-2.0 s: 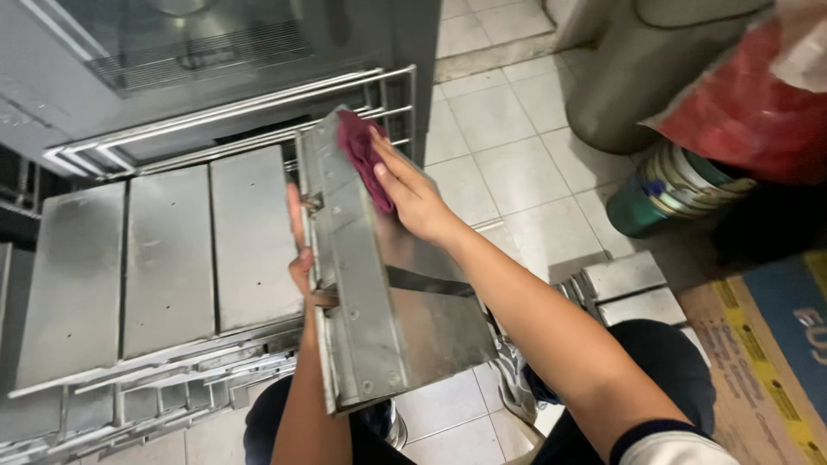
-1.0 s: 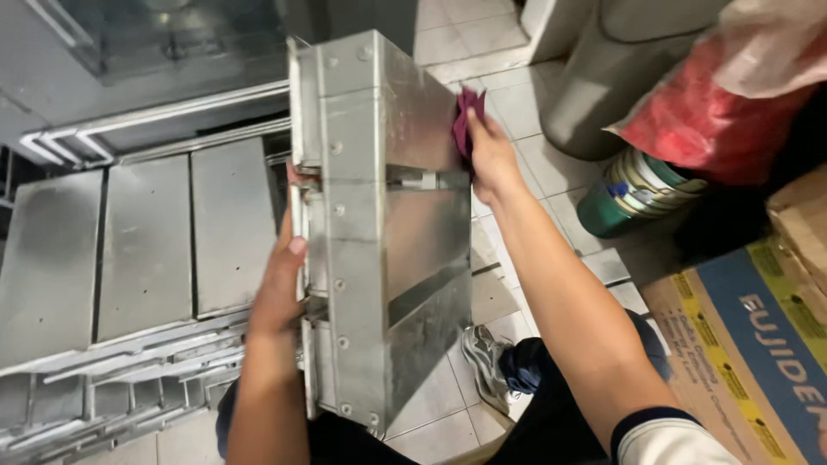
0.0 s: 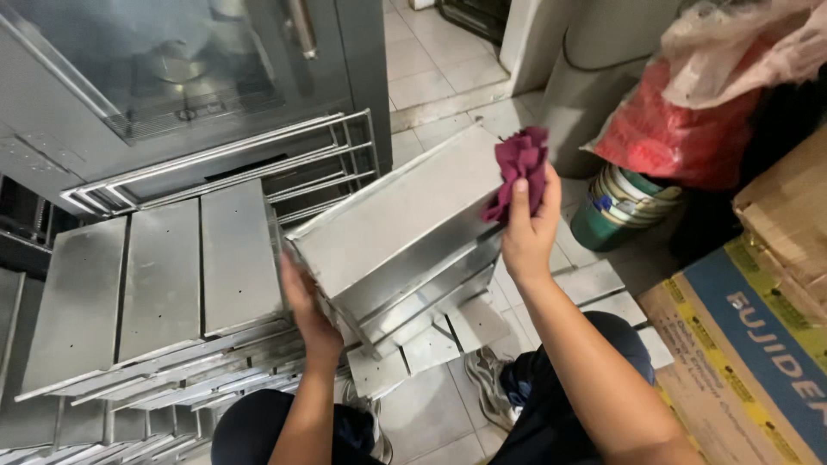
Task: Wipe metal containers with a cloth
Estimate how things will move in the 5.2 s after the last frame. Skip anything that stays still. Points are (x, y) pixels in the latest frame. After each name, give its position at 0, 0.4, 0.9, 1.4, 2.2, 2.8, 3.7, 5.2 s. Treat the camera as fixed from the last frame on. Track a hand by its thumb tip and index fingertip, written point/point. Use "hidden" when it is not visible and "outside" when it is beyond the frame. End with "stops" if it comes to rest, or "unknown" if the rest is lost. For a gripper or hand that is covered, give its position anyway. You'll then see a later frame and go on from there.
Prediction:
maroon cloth: (518, 168) (519, 149) (372, 217) (357, 235) (344, 250) (469, 145) (387, 197) (435, 240)
metal triple loaf pan: (403, 239) (409, 236) (419, 236) (430, 225) (436, 224) (425, 247) (406, 239) (415, 214)
left hand: (306, 287)/(280, 258) (389, 313)/(293, 251) (389, 307)/(298, 249) (395, 308)/(304, 249) (396, 303)/(309, 245) (403, 299)/(320, 237) (357, 300)/(273, 239) (331, 270)/(313, 215)
right hand: (526, 191)/(539, 166) (549, 177)/(546, 147) (386, 254)/(376, 221) (379, 267)/(365, 247) (364, 290)/(349, 262) (482, 173)/(478, 150) (397, 235)/(393, 202) (432, 278)/(432, 250)

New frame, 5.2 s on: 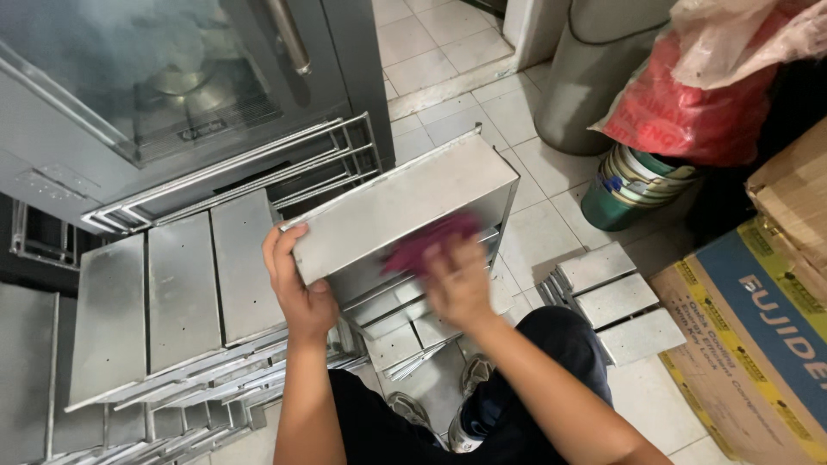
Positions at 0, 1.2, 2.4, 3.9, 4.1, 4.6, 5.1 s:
maroon cloth: (430, 245) (392, 256) (505, 154) (511, 291) (517, 294) (543, 231) (536, 229)
metal triple loaf pan: (403, 232) (395, 228) (391, 220) (392, 251) (403, 252) (405, 246) (413, 241)
left hand: (323, 297)/(306, 239) (318, 285)/(297, 240) (320, 271)/(296, 232) (278, 246)/(275, 182) (297, 244)/(280, 179) (424, 247)/(404, 198) (435, 236)/(414, 192)
right hand: (430, 282)/(427, 257) (369, 301)/(393, 254) (488, 183)/(521, 147) (513, 306)/(509, 276) (528, 299)/(509, 315) (538, 254)/(530, 230) (543, 236)/(525, 244)

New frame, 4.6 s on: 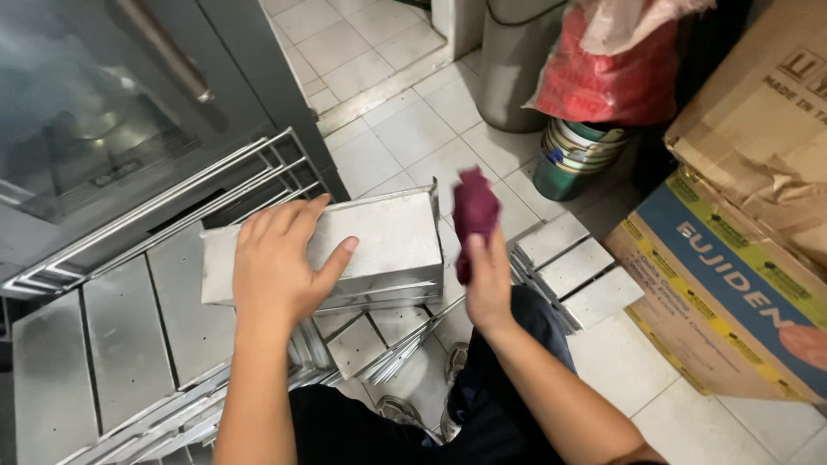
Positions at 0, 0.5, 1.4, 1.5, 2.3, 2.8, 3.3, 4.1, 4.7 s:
maroon cloth: (474, 217) (463, 217) (455, 229) (453, 247) (491, 228) (566, 233) (682, 298) (702, 411) (658, 341)
metal triple loaf pan: (336, 256) (342, 249) (344, 239) (338, 242) (344, 192) (484, 175) (587, 207) (624, 263) (599, 222)
left hand: (354, 254)/(328, 208) (361, 241)/(336, 201) (375, 245)/(341, 191) (390, 277)/(352, 191) (338, 257)/(373, 149) (377, 175)/(421, 119) (493, 194)/(553, 183) (551, 205)/(602, 188) (522, 180)/(502, 194)
right hand: (472, 240)/(462, 218) (470, 222)/(455, 233) (453, 252)/(444, 246) (447, 267)/(439, 260) (470, 255)/(479, 194) (538, 249)/(576, 207) (709, 273)/(722, 250) (689, 351)/(659, 350) (651, 296)/(621, 312)

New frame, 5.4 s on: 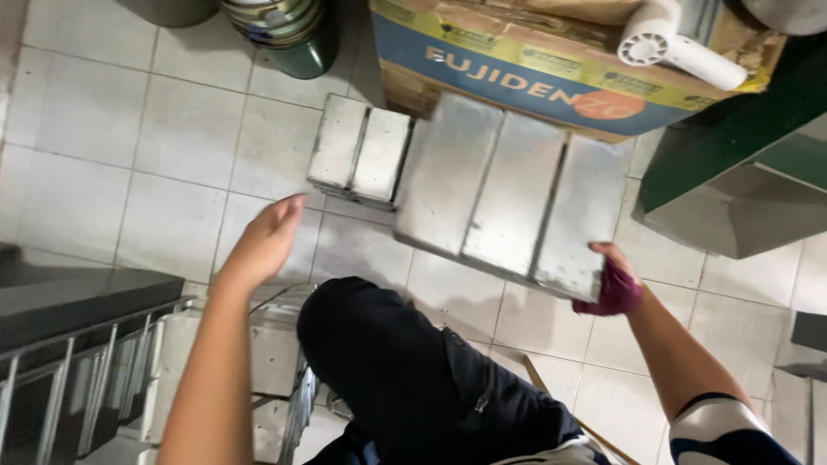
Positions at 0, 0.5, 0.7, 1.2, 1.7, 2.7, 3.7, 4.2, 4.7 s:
maroon cloth: (611, 292) (596, 286) (588, 277) (572, 264) (549, 259) (472, 243) (471, 241) (457, 233) (440, 224)
metal triple loaf pan: (510, 196) (516, 220) (508, 215) (507, 210) (493, 205) (479, 194) (485, 196) (459, 199) (459, 199)
left hand: (303, 203)/(307, 205) (260, 262)/(264, 244) (341, 241)/(332, 222) (448, 212)/(442, 191) (433, 198)/(428, 184) (384, 201)/(383, 184) (373, 210)/(372, 194) (361, 209)/(359, 188) outside
right hand: (583, 259)/(569, 273) (576, 259)/(560, 272) (568, 266)/(563, 247) (565, 230)/(563, 243) (547, 226)/(550, 234) (436, 247)/(426, 238) (437, 251)/(429, 246) (450, 255)/(460, 236) (450, 222)/(438, 220)

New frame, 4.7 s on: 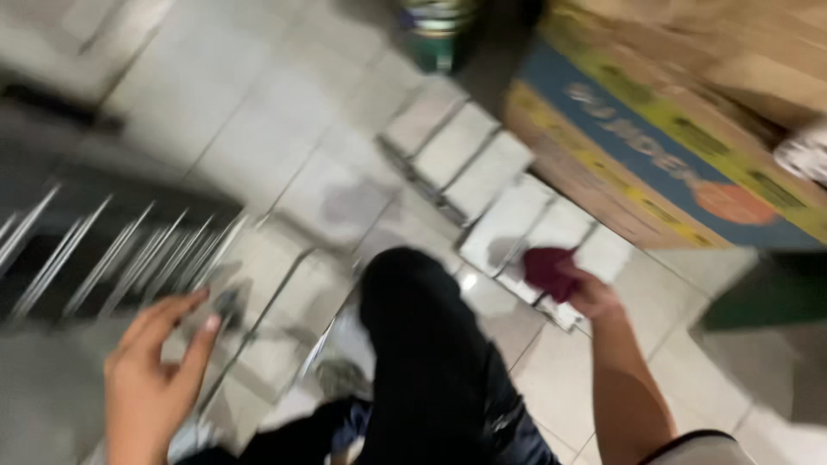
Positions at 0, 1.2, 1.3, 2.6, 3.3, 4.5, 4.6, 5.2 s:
maroon cloth: (549, 271) (270, 182) (270, 175) (304, 164) (384, 147) (182, 296) (179, 317) (155, 300)
metal triple loaf pan: hidden outside outside outside (187, 259) (175, 248) (171, 240) (179, 234)
left hand: (220, 324)/(216, 301) (26, 464)/outside (17, 462)/outside outside/(23, 449) (289, 321)/(283, 298) (140, 317)/(96, 302) (123, 325)/(70, 316) (176, 339)/(137, 326)
right hand: (562, 275)/(548, 267) (271, 171)/(275, 166) (267, 161)/(273, 160) (320, 152)/(316, 152) (390, 132)/(396, 126) (198, 340)/(188, 304) (219, 345)/(188, 319) (206, 325)/(156, 305)

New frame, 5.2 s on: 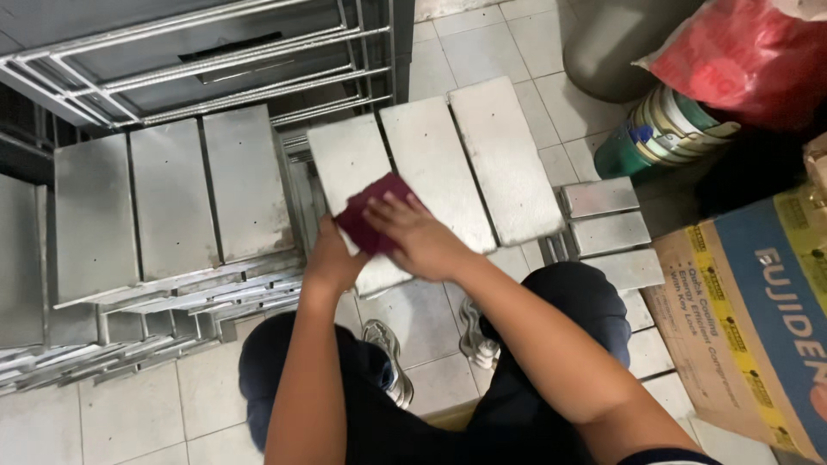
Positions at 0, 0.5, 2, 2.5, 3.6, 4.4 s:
maroon cloth: (373, 214) (415, 187) (482, 152) (401, 218) (381, 203) (437, 226)
left hand: (384, 254)/(339, 225) (382, 251)/(330, 208) (380, 264)/(319, 221) (381, 264)/(318, 218) (384, 262)/(330, 221) (383, 259)/(328, 214)
right hand: (396, 256)/(371, 219) (423, 226)/(409, 191) (472, 186)/(476, 149) (416, 251)/(396, 224) (393, 242)/(374, 217) (460, 252)/(440, 245)

